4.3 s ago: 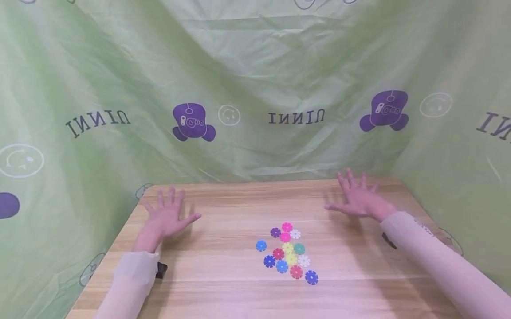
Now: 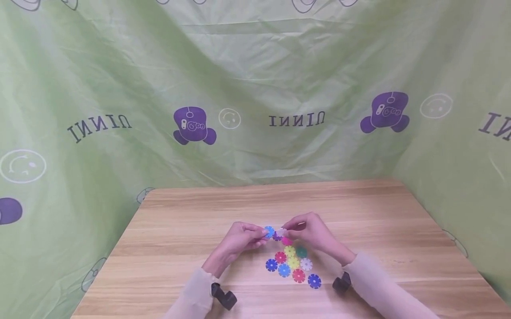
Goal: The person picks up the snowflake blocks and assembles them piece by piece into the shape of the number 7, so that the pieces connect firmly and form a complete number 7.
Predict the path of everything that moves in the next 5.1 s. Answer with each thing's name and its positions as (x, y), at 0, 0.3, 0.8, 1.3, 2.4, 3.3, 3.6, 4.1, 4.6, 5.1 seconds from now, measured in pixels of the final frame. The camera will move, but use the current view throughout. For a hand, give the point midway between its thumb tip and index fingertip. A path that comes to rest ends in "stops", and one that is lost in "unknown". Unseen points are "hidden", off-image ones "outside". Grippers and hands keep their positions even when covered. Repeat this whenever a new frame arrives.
light blue snowflake block: (268, 232) (270, 234) (272, 234) (267, 236) (267, 238) (260, 237) stops
white snowflake block: (280, 232) (280, 233) (281, 233) (275, 233) (274, 234) (267, 236) stops
left hand: (267, 235) (268, 236) (270, 238) (266, 239) (265, 241) (259, 241) stops
right hand: (284, 234) (284, 236) (283, 237) (277, 239) (275, 240) (286, 234) stops

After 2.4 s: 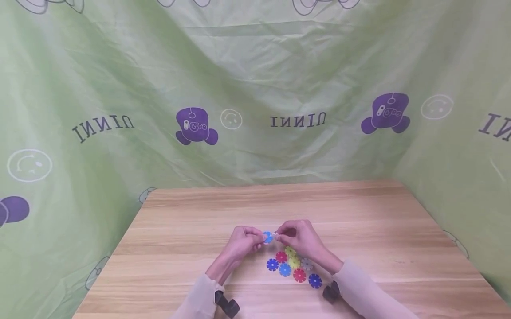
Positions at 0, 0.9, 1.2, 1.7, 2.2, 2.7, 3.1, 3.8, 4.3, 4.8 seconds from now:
light blue snowflake block: (268, 237) (261, 237) (258, 237) stops
white snowflake block: (275, 234) (268, 235) stops
pink snowflake block: (289, 229) (289, 229) (289, 229) (289, 229) (289, 229) (289, 228) (289, 225) (280, 230) (275, 234) (273, 234)
left hand: (266, 241) (260, 240) (258, 240) stops
right hand: (276, 239) (287, 234) (290, 230) (289, 231) (289, 231) (289, 230) (292, 225) (283, 230) (278, 233) (275, 233)

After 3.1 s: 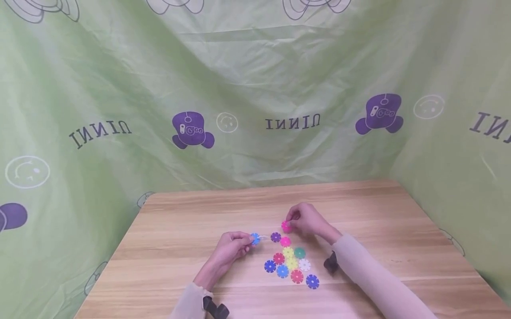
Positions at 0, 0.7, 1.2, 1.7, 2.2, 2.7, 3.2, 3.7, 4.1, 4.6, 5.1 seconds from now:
light blue snowflake block: (255, 239) (255, 239) (253, 238) (254, 238) (253, 239) (254, 240) (254, 240) (255, 238) (250, 237) (245, 236) (244, 235)
white snowflake block: (263, 237) (263, 236) (261, 235) (262, 236) (261, 237) (262, 238) (262, 238) (262, 236) (258, 235) (253, 233) (251, 233)
pink snowflake block: (286, 226) (277, 232) (272, 235) (270, 236) (269, 236) (269, 238) (269, 238) (270, 236) (265, 233) (260, 231) (258, 231)
left hand: (253, 241) (254, 241) (252, 241) (253, 241) (252, 241) (253, 241) (253, 242) (254, 240) (249, 238) (244, 238) (243, 237)
right hand: (289, 227) (280, 231) (276, 235) (272, 235) (272, 237) (272, 239) (271, 239) (272, 236) (275, 233) (276, 236) (275, 239)

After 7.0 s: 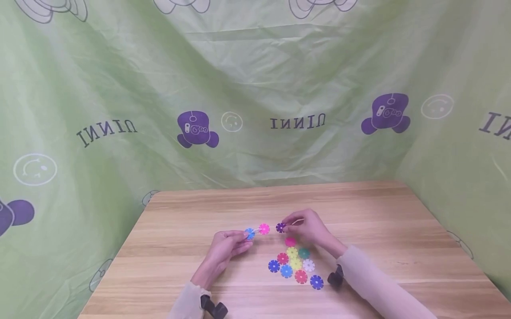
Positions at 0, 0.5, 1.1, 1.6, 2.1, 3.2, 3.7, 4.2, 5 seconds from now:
white snowflake block: (257, 230) (261, 234) (264, 237) (265, 238) (261, 238) (252, 229) stops
pink snowflake block: (264, 229) (268, 232) (271, 236) (272, 237) (269, 237) (260, 231) stops
purple snowflake block: (281, 227) (281, 232) (280, 234) (279, 235) (276, 235) (268, 232) stops
pink snowflake block: (290, 242) (290, 242) (290, 242) (290, 242) (290, 242) (290, 242) (288, 241) (288, 241) (283, 234)
left hand: (247, 236) (251, 237) (254, 241) (256, 242) (252, 241) (259, 234) stops
right hand: (285, 230) (285, 235) (284, 237) (283, 238) (279, 236) (283, 236) (289, 243) (289, 243) (288, 236)

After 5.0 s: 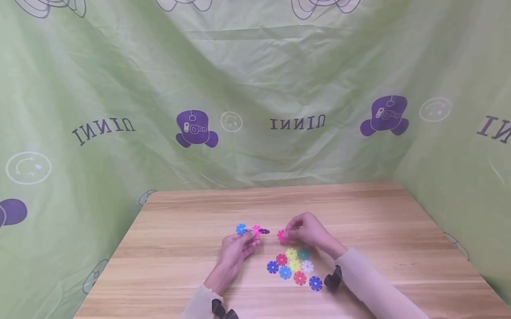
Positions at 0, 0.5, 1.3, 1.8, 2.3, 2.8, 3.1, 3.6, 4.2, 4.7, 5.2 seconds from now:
light blue snowflake block: (241, 229) (242, 229) (243, 230) (242, 229) (242, 230) (246, 228) (247, 228) (248, 232) (250, 243) stops
white snowflake block: (249, 229) (250, 230) (251, 231) (250, 229) (250, 230) (254, 228) (255, 228) (256, 231) (257, 237) stops
pink snowflake block: (283, 235) (277, 233) (274, 234) (273, 232) (273, 233) (277, 230) (278, 229) (278, 230) (274, 223) (267, 218) (265, 219)
left hand: (256, 234) (257, 234) (257, 235) (256, 234) (257, 234) (252, 233) (245, 232) (246, 236) (252, 249) (252, 246) (251, 245)
right hand: (287, 237) (280, 234) (278, 235) (276, 234) (276, 234) (280, 231) (281, 230) (282, 231) (289, 229) (302, 256) (303, 256)

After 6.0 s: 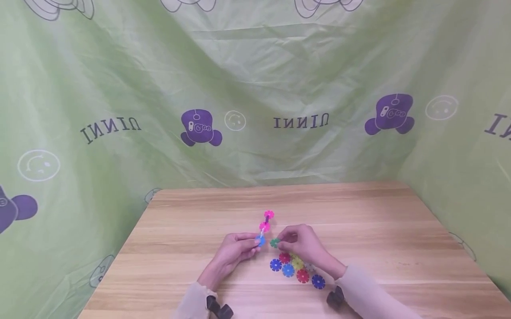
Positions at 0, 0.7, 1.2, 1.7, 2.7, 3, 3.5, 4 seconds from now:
right hand: (278, 246) (276, 245) (274, 247) (276, 249) (280, 247) (286, 249) (295, 254) (294, 254)

